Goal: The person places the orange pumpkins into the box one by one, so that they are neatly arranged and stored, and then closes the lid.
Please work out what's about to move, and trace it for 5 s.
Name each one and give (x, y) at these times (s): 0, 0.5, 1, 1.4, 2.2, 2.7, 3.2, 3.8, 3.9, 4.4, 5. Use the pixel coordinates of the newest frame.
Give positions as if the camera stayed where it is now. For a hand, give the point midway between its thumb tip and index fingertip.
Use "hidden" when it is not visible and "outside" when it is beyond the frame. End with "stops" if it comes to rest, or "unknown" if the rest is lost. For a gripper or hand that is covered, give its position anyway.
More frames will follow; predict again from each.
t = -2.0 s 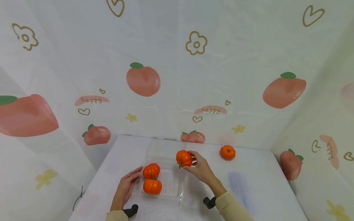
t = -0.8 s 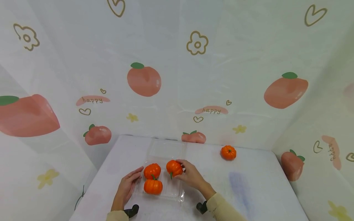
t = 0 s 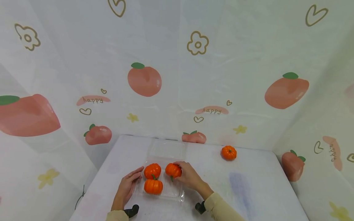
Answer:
small orange pumpkin: (173, 171) (169, 176) (170, 176) stops
right hand: (172, 173) (171, 176) (170, 178) (171, 176) (179, 166) (182, 163) (188, 162) (195, 163) (196, 163) (204, 160) (215, 157)

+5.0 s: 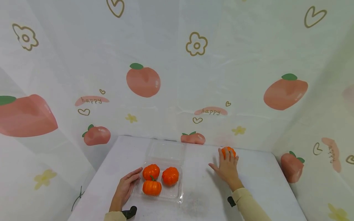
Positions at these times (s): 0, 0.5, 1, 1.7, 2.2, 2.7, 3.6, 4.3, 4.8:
small orange pumpkin: (228, 153) (228, 153) (227, 153) (226, 153) (226, 154) (226, 154) (224, 154) (220, 154) (214, 154)
right hand: (214, 158) (221, 157) (224, 155) (227, 155) unknown

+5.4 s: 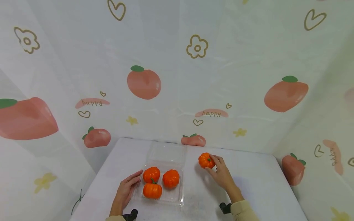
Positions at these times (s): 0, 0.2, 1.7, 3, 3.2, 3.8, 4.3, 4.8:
small orange pumpkin: (207, 161) (205, 161) (186, 169) (173, 186) (173, 187) (170, 192) stops
right hand: (206, 163) (204, 163) (185, 171) (172, 188) (172, 189) (170, 193) stops

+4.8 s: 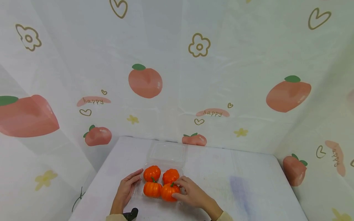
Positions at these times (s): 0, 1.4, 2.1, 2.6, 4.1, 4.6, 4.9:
right hand: (170, 193) (172, 191) (181, 173) (185, 163) (185, 157) stops

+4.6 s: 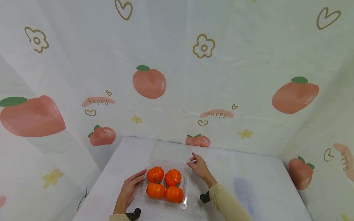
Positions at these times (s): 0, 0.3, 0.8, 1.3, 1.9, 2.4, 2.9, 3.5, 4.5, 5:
right hand: (188, 159) (189, 158) (189, 155) (189, 155) (189, 158) (188, 162) (188, 169) (187, 177) (186, 182) (188, 182)

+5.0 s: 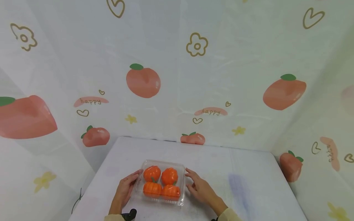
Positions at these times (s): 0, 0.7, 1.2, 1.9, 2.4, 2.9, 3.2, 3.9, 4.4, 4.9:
small orange pumpkin: (169, 176) (171, 173) (172, 168) (174, 169) (174, 162) (176, 158) stops
small orange pumpkin: (171, 192) (174, 187) (175, 182) (175, 184) (175, 175) (178, 171) stops
clear plastic box with hinged lid: (161, 182) (164, 179) (165, 174) (166, 174) (166, 167) (168, 164) stops
left hand: (137, 173) (137, 171) (140, 169) (141, 168) (140, 168) (142, 171) (144, 175) stops
right hand: (184, 179) (184, 181) (185, 189) (182, 196) (182, 185) (184, 180) stops

